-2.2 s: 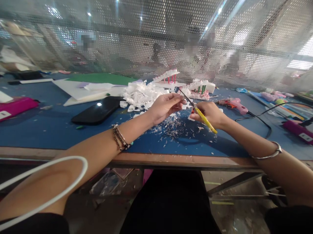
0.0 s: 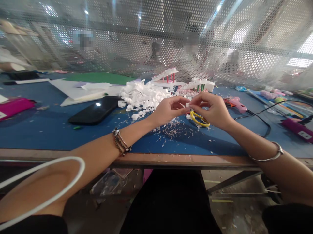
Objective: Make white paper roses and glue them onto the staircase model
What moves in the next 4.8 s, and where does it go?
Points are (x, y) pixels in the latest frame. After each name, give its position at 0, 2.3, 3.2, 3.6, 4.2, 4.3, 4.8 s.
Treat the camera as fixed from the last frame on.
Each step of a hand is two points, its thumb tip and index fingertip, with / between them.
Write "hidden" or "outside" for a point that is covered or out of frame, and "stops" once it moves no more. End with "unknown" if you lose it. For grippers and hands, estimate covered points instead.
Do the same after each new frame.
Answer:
small white paper rose: (188, 105) (185, 99) (185, 100) (185, 99) (184, 99) (185, 99) (183, 96)
pink hot glue gun: (234, 103) (235, 75) (218, 68) (218, 68) (216, 69) (216, 69) (221, 68)
left hand: (192, 110)/(191, 106) (182, 104)/(184, 100) (183, 103)/(184, 99) (182, 102)/(182, 98) (182, 102)/(183, 99) (182, 102)/(182, 99) (181, 100)/(181, 96)
right hand: (191, 106)/(191, 107) (237, 80)/(243, 83) (222, 85)/(235, 69) (222, 85)/(234, 69) (221, 85)/(233, 69) (221, 85)/(233, 69) (225, 83)/(237, 68)

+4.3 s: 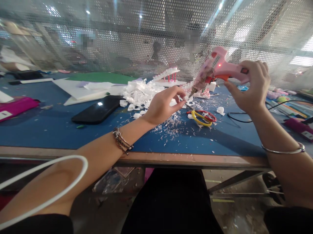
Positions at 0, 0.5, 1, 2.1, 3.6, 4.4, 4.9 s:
small white paper rose: (186, 98) (185, 95) (182, 93) (196, 106) (196, 108) stops
pink hot glue gun: (218, 68) (223, 67) (236, 102) stops
left hand: (184, 101)/(184, 98) (183, 99)/(182, 95) (182, 96)/(181, 94) (197, 111)/(194, 105) (195, 113)/(194, 107) (193, 113)/(193, 111) (196, 114)/(194, 111)
right hand: (223, 84)/(236, 68) (228, 82)/(239, 67) (234, 100)/(243, 101) (195, 111)/(196, 105) (197, 105)/(197, 109) (194, 115)/(190, 108) (194, 113)/(191, 109)

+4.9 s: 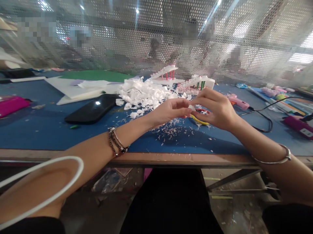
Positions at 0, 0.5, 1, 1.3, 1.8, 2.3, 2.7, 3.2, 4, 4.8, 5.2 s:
left hand: (194, 112)/(192, 110) (192, 109)/(194, 110) (193, 109)/(195, 113) (192, 110)/(195, 112) (192, 112)/(194, 114) (190, 114)/(193, 113) (189, 109)/(193, 108) (193, 113)/(189, 113) (197, 117)/(189, 122) (196, 122)/(193, 118) (189, 104)/(190, 107)

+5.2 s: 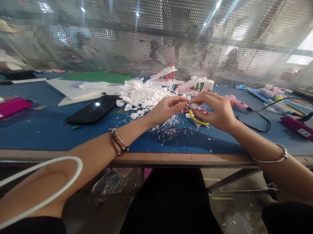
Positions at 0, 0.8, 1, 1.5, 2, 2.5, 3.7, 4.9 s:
small white paper rose: (193, 105) (189, 105) (188, 105) (187, 106) (189, 109) (188, 112) (186, 123) (187, 123)
pink pen: hidden hidden hidden hidden hidden hidden (173, 106) (211, 109)
left hand: (189, 105)/(189, 107) (192, 109)/(188, 103) (192, 108)/(186, 103) (191, 109)/(186, 106) (189, 113)/(190, 105) (191, 115)/(190, 108) (170, 111)/(171, 104) (190, 126)/(191, 120)
right hand: (194, 108)/(189, 106) (191, 111)/(186, 97) (192, 110)/(187, 102) (189, 114)/(187, 106) (187, 114)/(186, 110) (187, 113)/(184, 113) (202, 96)/(214, 104) (198, 100)/(202, 99)

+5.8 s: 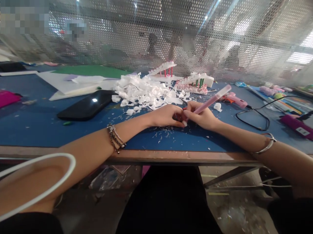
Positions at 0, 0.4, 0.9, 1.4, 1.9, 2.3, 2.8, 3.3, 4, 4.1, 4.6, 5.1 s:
right hand: (182, 113)/(191, 116) (183, 115)/(191, 117) (184, 115)/(192, 118) (184, 116)/(193, 119) stops

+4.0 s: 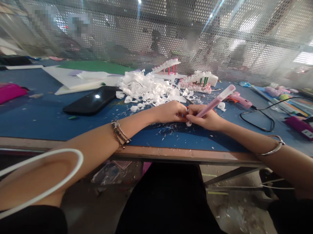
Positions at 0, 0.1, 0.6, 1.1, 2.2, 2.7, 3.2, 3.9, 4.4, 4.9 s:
left hand: (187, 122)/(186, 124) (188, 122)/(186, 123) (189, 122)/(186, 123) (188, 123)/(186, 123) (189, 127)/(186, 126) (188, 126)/(185, 126) (190, 127)/(189, 126) stops

